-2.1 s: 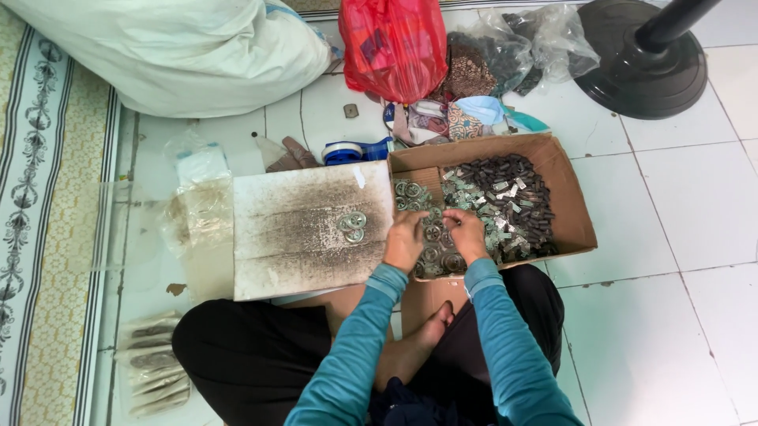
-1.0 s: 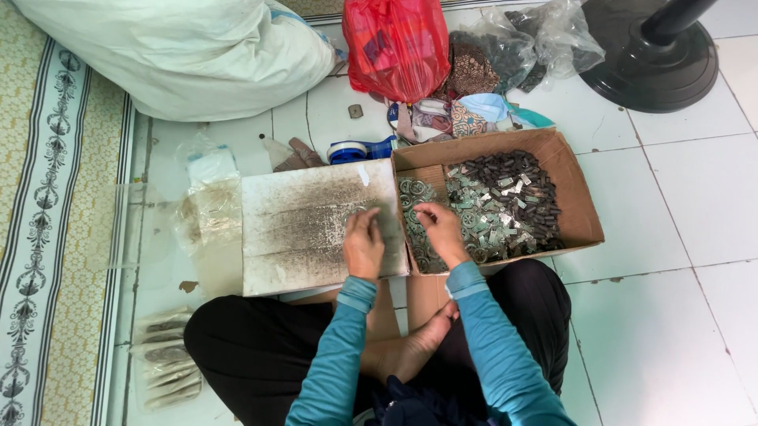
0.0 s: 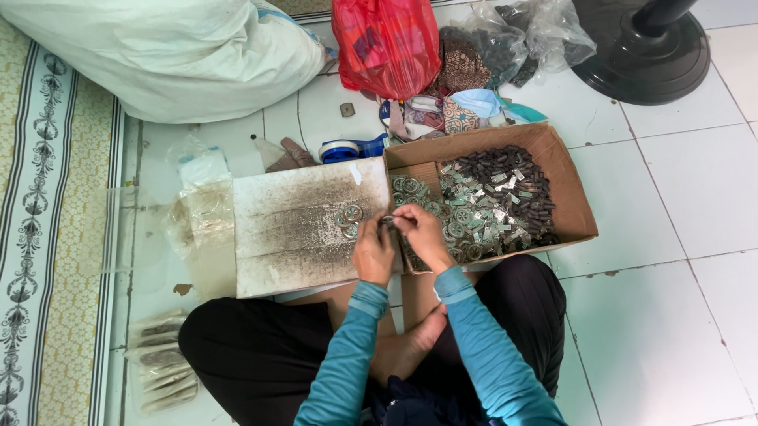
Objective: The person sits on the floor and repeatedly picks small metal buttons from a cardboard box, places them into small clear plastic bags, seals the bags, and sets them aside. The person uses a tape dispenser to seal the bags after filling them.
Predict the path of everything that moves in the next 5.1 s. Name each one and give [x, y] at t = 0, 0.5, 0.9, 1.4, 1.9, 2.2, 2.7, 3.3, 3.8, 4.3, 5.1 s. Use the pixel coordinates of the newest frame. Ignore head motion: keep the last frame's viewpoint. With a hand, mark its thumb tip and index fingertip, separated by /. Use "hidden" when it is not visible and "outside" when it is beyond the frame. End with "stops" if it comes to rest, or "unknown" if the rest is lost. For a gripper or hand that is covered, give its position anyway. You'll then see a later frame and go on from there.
round metal button: hidden hidden hidden hidden [442, 220] [405, 221] hidden hidden hidden hidden hidden
round metal button: hidden hidden hidden hidden hidden hidden hidden [447, 221] [397, 220] hidden hidden
left hand: [385, 230]/[384, 216] [421, 228]/[430, 215] [431, 239]/[433, 222] [427, 228]/[432, 218] [426, 225]/[430, 214] [404, 227]/[405, 216] [384, 228]/[390, 210] [432, 235]/[433, 221] [390, 226]/[392, 214] [396, 234]/[406, 222] [412, 233]/[413, 221]
right hand: [396, 220]/[394, 214] [448, 206]/[446, 201] [449, 219]/[447, 214] [448, 223]/[449, 207] [444, 222]/[446, 217] [411, 226]/[411, 218] [427, 204]/[423, 198] [446, 221]/[446, 218] [402, 221]/[403, 215] [427, 231]/[428, 224] [424, 230]/[426, 219]

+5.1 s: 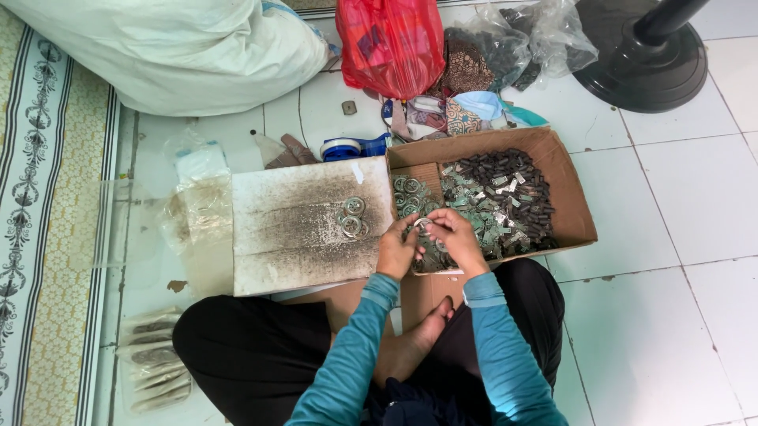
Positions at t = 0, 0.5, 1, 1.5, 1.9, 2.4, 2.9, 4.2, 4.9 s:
small clear plastic bag: hidden hidden hidden [213, 221] [202, 220] [180, 209] [274, 233] [336, 214] [309, 196]
round metal button: [422, 225] [345, 216] hidden hidden hidden hidden hidden hidden hidden
left hand: [415, 231]/[417, 219] [331, 233]/[327, 217] [232, 235]/[234, 220] [212, 238]/[195, 235] [173, 233]/[172, 233] [128, 222]/[136, 221] [241, 231]/[217, 216] [301, 205]/[308, 215] [275, 179]/[292, 172]
right hand: [428, 228]/[429, 218] [354, 222]/[351, 208] [263, 226]/[253, 223] [211, 242]/[212, 241] [214, 232]/[203, 231] [232, 227]/[233, 210] [277, 233]/[284, 235] [360, 199]/[361, 193] [311, 174]/[302, 160]

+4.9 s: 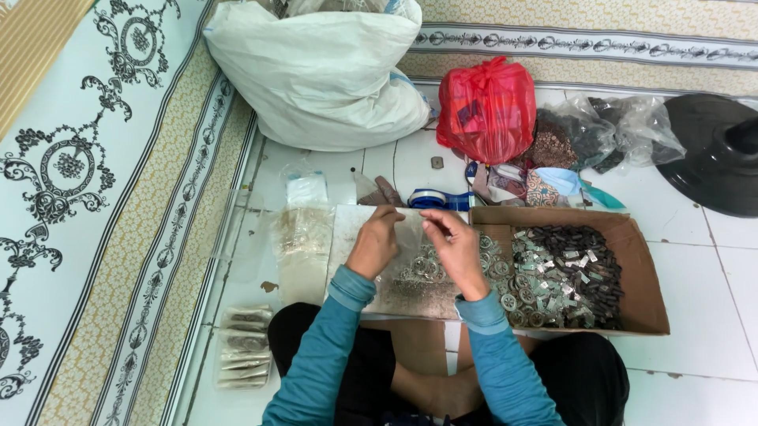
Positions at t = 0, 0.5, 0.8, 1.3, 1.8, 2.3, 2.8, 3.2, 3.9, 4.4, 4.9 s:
small clear plastic bag: [410, 240] [391, 253] [399, 256] [396, 243] [400, 253] [407, 246] [410, 248] stops
round metal button: hidden [424, 264] [428, 251] [433, 225] hidden hidden hidden hidden hidden hidden hidden
left hand: [394, 224]/[406, 220] [372, 252]/[384, 242] [381, 255]/[393, 241] [367, 239]/[382, 219] [373, 248]/[387, 230] [385, 245]/[398, 226] [388, 248]/[400, 229] [385, 252]/[397, 229] [392, 248]/[402, 226] stops
right hand: [425, 226]/[421, 214] [420, 272]/[423, 256] [435, 254]/[437, 247] [438, 230]/[436, 221] [433, 268]/[435, 259] [418, 233]/[419, 222] [433, 262]/[437, 248] [443, 258]/[444, 254] [417, 237]/[413, 227] [440, 262]/[443, 253] [448, 238]/[451, 230]

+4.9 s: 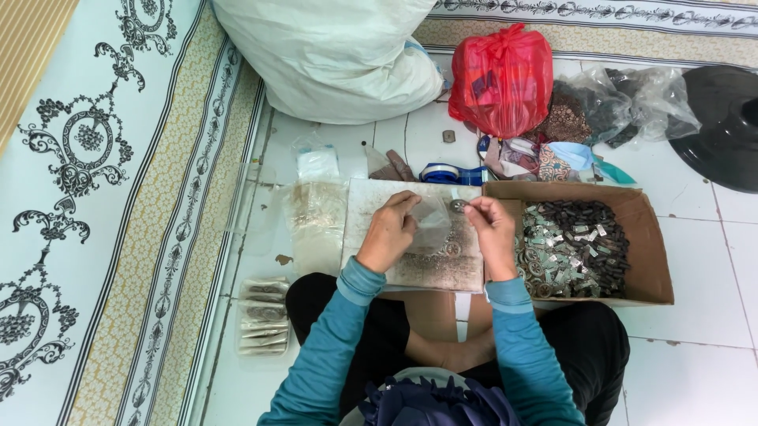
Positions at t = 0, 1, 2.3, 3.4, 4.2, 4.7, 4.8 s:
round metal button: hidden hidden hidden hidden [452, 246] [465, 209] [456, 198]
right hand: [466, 209]/[469, 202] [447, 232]/[447, 226] [444, 248]/[448, 238] [444, 254]/[451, 241] [444, 253]/[457, 242] [471, 207]/[479, 191] [462, 198]/[471, 177]

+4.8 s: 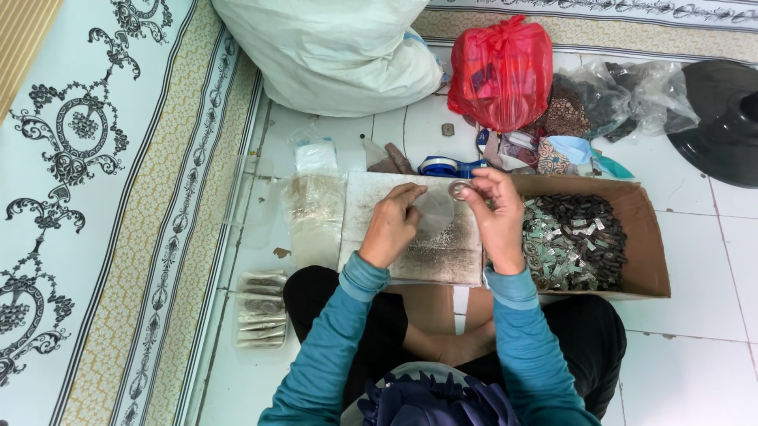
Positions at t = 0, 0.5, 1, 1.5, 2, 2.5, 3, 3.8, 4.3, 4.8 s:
small clear plastic bag: [435, 211] [435, 211] [420, 219] [418, 199] [423, 168] [422, 150] [420, 218] [425, 247] [427, 259] [429, 256]
left hand: [412, 209]/[423, 187] [410, 205]/[420, 183] [402, 192]/[403, 170] [368, 210]/[369, 192] [357, 218]/[358, 203] [348, 223]/[348, 208] [378, 234]/[379, 222] [435, 254]/[436, 236] [408, 279]/[425, 271] [400, 280]/[428, 254]
right hand: [465, 190]/[475, 170] [457, 217]/[457, 188] [417, 225]/[421, 214] [426, 200]/[427, 194] [426, 169]/[427, 164] [425, 151]/[426, 149] [435, 254]/[428, 248] [436, 287]/[437, 284] [437, 291]/[432, 271] [456, 284]/[431, 253]

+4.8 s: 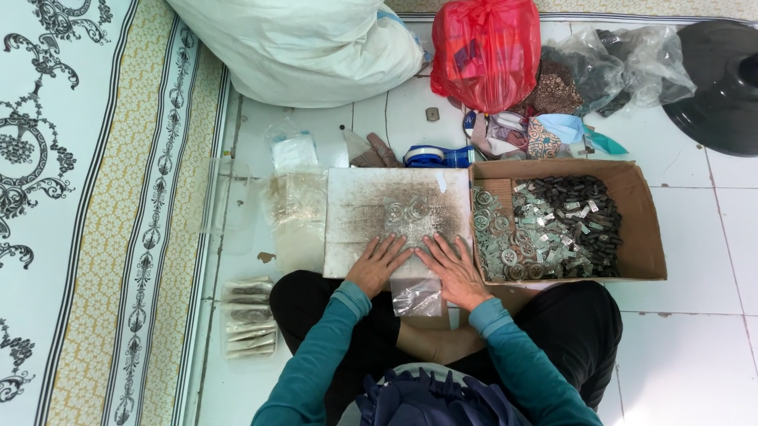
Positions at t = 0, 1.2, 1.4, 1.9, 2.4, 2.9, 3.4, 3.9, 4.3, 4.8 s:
small clear plastic bag: [413, 251] [409, 236] [409, 236] [410, 237] [409, 233] [410, 226] stops
left hand: [386, 277]/[412, 250] [394, 248]/[383, 225] [412, 271]/[418, 247] [406, 269]/[414, 251] [411, 264]/[412, 237] [390, 231]/[389, 221] [392, 234]/[394, 230] [406, 242]/[405, 239] [400, 232]/[396, 234] [394, 233]/[397, 232]
right hand: [443, 279]/[414, 250] [430, 253]/[425, 245] [430, 254]/[427, 244] [422, 259]/[422, 244] [422, 253]/[421, 248] [426, 236]/[427, 220] [426, 237]/[420, 229] stops

